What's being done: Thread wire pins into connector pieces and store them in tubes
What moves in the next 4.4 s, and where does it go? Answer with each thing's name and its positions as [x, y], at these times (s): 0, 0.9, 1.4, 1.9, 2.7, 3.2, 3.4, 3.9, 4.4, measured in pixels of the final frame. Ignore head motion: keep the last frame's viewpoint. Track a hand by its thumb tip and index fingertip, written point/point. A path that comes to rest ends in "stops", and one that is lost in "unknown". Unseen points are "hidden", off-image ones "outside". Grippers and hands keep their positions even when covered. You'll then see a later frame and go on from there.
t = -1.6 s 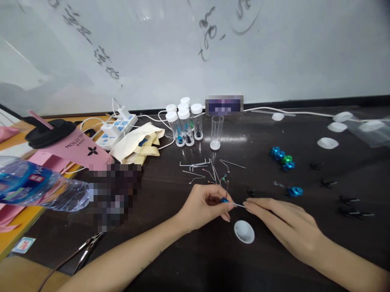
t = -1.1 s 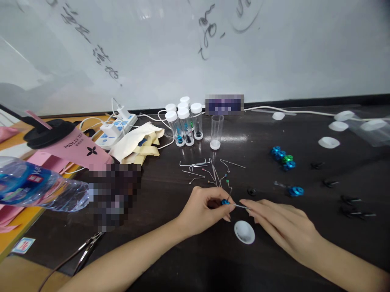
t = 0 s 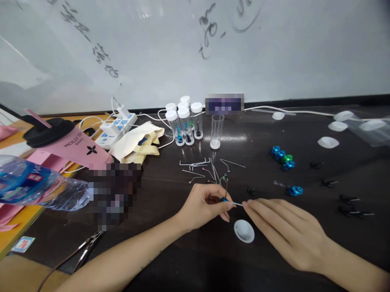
blue connector with wire pins: [224, 200] [225, 199] [225, 200] [226, 199] [226, 197] [228, 197] [228, 199] [227, 194] [221, 185]
small silver hex key: [239, 204] [241, 203] [241, 205] [239, 204] [240, 204] [241, 200] [241, 203] [243, 201] [242, 191]
left hand: [239, 206]/[234, 206] [238, 204]/[235, 205] [239, 207]/[236, 208] [240, 207]/[235, 207] [238, 205]/[233, 204] [239, 208]/[239, 197] [240, 210]/[238, 201] [236, 198]/[235, 194] [224, 183]/[231, 181]
right hand: [269, 225]/[246, 212] [251, 211]/[242, 201] [259, 210]/[241, 197] [257, 211]/[240, 201] [249, 207]/[240, 201] [250, 200]/[243, 198] [249, 203]/[244, 204] [254, 202]/[248, 201] [255, 197]/[244, 193]

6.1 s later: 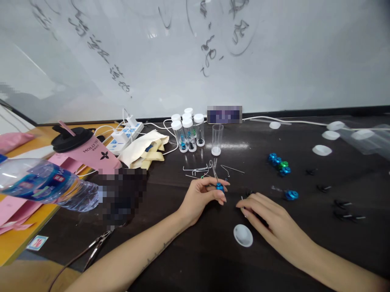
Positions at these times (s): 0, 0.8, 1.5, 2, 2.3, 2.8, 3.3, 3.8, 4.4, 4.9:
blue connector with wire pins: [219, 187] [215, 185] [207, 181] [207, 176] [204, 175] [196, 173] [193, 168] [209, 179] [220, 190] [217, 191]
small silver hex key: [243, 200] [244, 210] stops
white round plastic cap: [243, 235] [243, 235] [243, 235] [243, 235] [243, 235] [241, 226] stops
black connector piece with shaft: [311, 172] [311, 172] [311, 172] [311, 172] [311, 172] [311, 172] [311, 172] [311, 172] [291, 177] [273, 182]
left hand: [227, 193]/[229, 185] [217, 180]/[218, 179] [206, 173]/[208, 176] [212, 177]/[210, 176] [205, 173]/[207, 171] [195, 168]/[197, 168] [191, 162]/[193, 163] [215, 179]/[213, 178] [223, 192]/[220, 185] [215, 184]/[215, 189]
right hand: [244, 211]/[238, 211] [260, 212]/[244, 206] [266, 214]/[248, 210] [263, 211]/[250, 203] [242, 252]/[229, 221] [244, 227]/[233, 211] [264, 200]/[256, 195] [265, 196]/[257, 192] [308, 162]/[312, 163] [279, 182]/[277, 181]

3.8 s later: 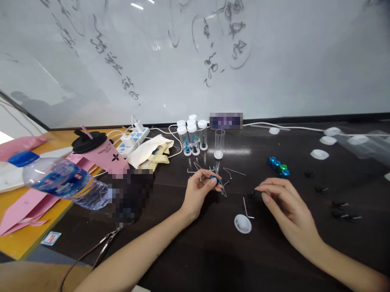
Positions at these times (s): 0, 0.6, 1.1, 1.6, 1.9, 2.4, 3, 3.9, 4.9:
blue connector with wire pins: [213, 178] [222, 188] [220, 189] [217, 186] [220, 185] [227, 189] [232, 180] [233, 184] [234, 185]
black connector piece with shaft: [308, 174] [288, 179] [272, 183] [251, 200] [249, 192] [240, 190] [243, 181] [242, 189] [243, 190]
left hand: [218, 178]/[216, 178] [226, 190]/[223, 185] [219, 183]/[219, 188] [214, 178]/[213, 186] [217, 182]/[218, 183] [231, 190]/[228, 186] [236, 183]/[231, 178] [238, 190]/[233, 183] [240, 191]/[233, 185]
right hand: [265, 195]/[257, 191] [302, 164]/[307, 165] [277, 182]/[275, 181] [254, 205]/[253, 206] [253, 195]/[253, 197] [256, 198]/[240, 189] [253, 185]/[242, 173] [249, 192]/[245, 188] [247, 192]/[243, 189]

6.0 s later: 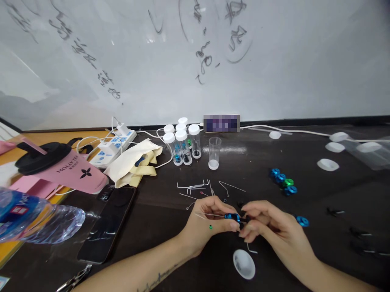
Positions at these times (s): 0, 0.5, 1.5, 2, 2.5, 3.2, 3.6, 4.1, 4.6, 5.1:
blue connector with wire pins: [232, 217] [228, 209] [230, 212] [232, 215] [231, 214] [232, 217] [232, 216] [230, 211] stops
black connector piece with shaft: [243, 221] [239, 211] [241, 215] [243, 219] [242, 218] [244, 221] [243, 220] [242, 215] stops
left hand: [242, 230]/[231, 217] [236, 215]/[227, 210] [238, 218]/[228, 212] [240, 225]/[231, 214] [239, 221]/[230, 213] [239, 226]/[231, 213] [239, 225]/[231, 213] [237, 220]/[229, 211] stops
right hand: [247, 217]/[243, 213] [242, 217]/[238, 204] [243, 218]/[240, 210] [247, 220]/[242, 218] [245, 220]/[242, 217] [249, 222]/[246, 218] [246, 219]/[243, 217] [246, 219]/[242, 211] stops

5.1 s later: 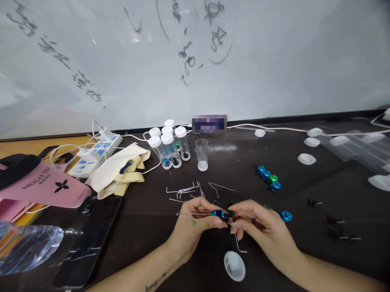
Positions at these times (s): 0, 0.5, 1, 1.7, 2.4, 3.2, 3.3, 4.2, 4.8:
right hand: [235, 218]/[231, 215] [235, 220]/[231, 218] [235, 222]/[231, 222] [235, 220]/[228, 217] [235, 222]/[230, 220] [248, 216]/[228, 208] [250, 216]/[229, 203] [251, 215]/[230, 207] [250, 213]/[231, 206]

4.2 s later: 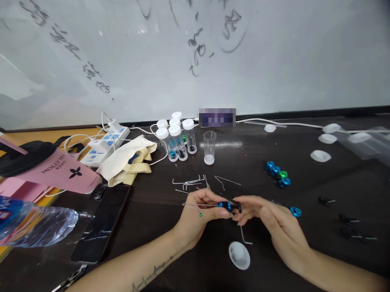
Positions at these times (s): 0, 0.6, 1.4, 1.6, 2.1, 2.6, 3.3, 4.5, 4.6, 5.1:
right hand: [260, 208]/[237, 199] [259, 205]/[239, 199] [258, 204]/[238, 197] [259, 202]/[239, 192] [261, 202]/[239, 196] [260, 203]/[238, 195] [259, 204]/[237, 197] stops

